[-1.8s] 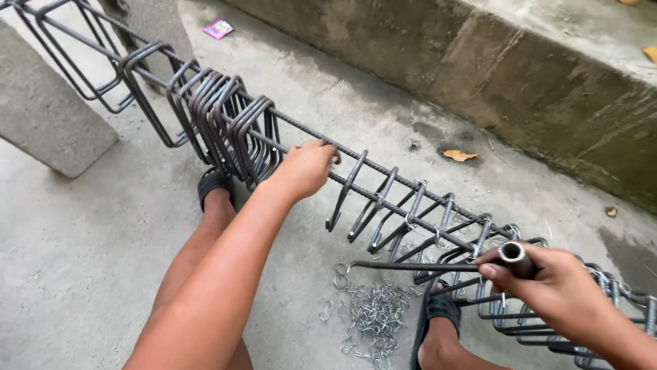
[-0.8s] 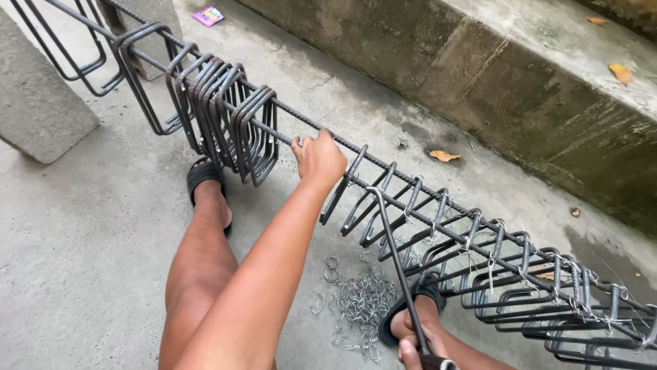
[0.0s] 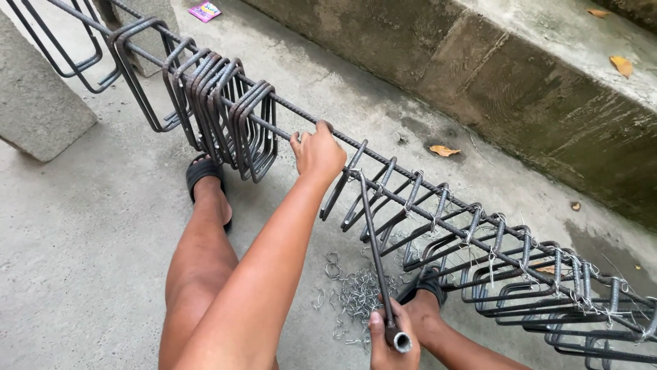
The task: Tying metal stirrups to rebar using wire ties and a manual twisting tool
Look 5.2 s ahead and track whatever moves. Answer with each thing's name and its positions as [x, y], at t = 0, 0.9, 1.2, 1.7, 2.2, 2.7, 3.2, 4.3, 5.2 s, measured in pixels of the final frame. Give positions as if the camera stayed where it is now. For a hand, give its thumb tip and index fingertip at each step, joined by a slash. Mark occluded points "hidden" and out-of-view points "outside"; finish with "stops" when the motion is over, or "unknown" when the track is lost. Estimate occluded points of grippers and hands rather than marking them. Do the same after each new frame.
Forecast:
T-handled metal wire twisting tool: [378, 267] [372, 269] [392, 253] [406, 236] [392, 234] [412, 206] [437, 127] [404, 102] [271, 44]
rectangular steel stirrup: [344, 180] [344, 180] [344, 180] [344, 180] [349, 173] [348, 170] [352, 181] [354, 178] [349, 222]
left hand: [328, 147]/[328, 132] [347, 141]/[346, 145] [343, 144]/[341, 147] [341, 154]/[337, 153] [345, 163]/[342, 161] [349, 167]/[346, 163] [350, 170]/[350, 168] [345, 192]/[347, 193] [344, 198]/[340, 202]
right hand: [374, 319]/[382, 298] [378, 315]/[368, 290] [424, 296]/[401, 281] [445, 279]/[425, 263] [404, 275]/[393, 256] [427, 225]/[428, 247] [478, 109]/[494, 103] [425, 25]/[435, 29] [239, 27]/[253, 32]

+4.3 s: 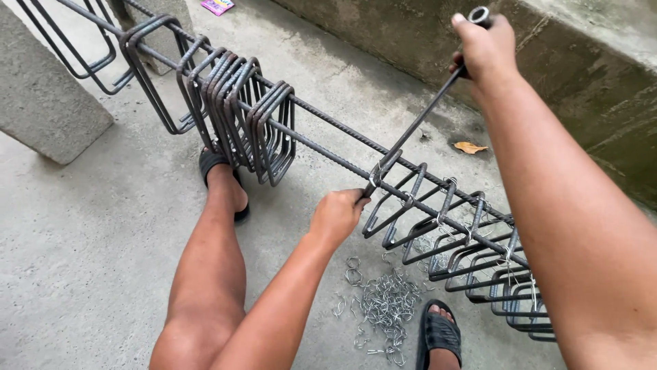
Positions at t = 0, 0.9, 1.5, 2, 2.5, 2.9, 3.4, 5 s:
T-handled metal wire twisting tool: [431, 105] [288, 45] [304, 202] [323, 233] [347, 249] [368, 251] [366, 243] hidden
rectangular steel stirrup: [374, 185] [367, 232] [380, 188] [376, 191] [370, 186] stops
left hand: [365, 201]/[367, 202] [363, 207]/[359, 210] [373, 220]/[370, 203] [267, 188]/[272, 181] [221, 157]/[234, 154] [223, 161]/[234, 156] [397, 145]/[398, 142] [397, 143]/[387, 154]
right hand: [459, 20]/[469, 24] [254, 28]/[268, 32] [207, 228]/[220, 227] [255, 288]/[269, 281] [311, 316]/[329, 308] [350, 321]/[364, 312] [353, 317]/[361, 308] unknown

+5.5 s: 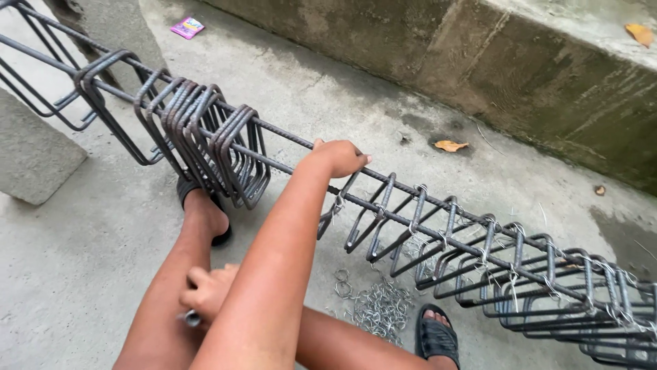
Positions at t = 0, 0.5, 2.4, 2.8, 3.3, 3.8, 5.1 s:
T-handled metal wire twisting tool: [195, 317] [359, 287] [469, 166] [417, 191] [407, 212] [425, 185] [394, 225]
left hand: [365, 157]/[362, 165] [365, 154]/[359, 160] [325, 363]/[323, 350] [331, 343]/[325, 336] [330, 337]/[321, 327] [322, 231]/[319, 201] [336, 230]/[339, 225]
right hand: outside [296, 345]/[308, 328] [505, 205]/[521, 215] [446, 205]/[454, 219] [428, 224]/[444, 228] [443, 202]/[452, 220] [419, 232]/[425, 232]

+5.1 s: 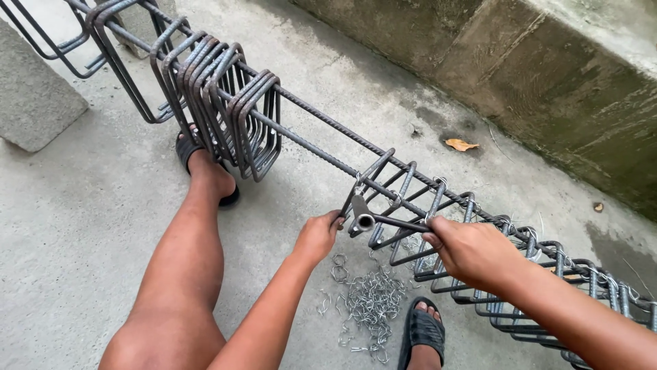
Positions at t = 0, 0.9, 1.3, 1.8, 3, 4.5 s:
T-handled metal wire twisting tool: [406, 225] [419, 249] [415, 250] [409, 257] [408, 261] [410, 228]
right hand: [431, 235]/[436, 235] [436, 247]/[442, 243] [435, 242]/[438, 242] [435, 252]/[432, 249] [440, 260]/[437, 267] [445, 236]/[442, 240]

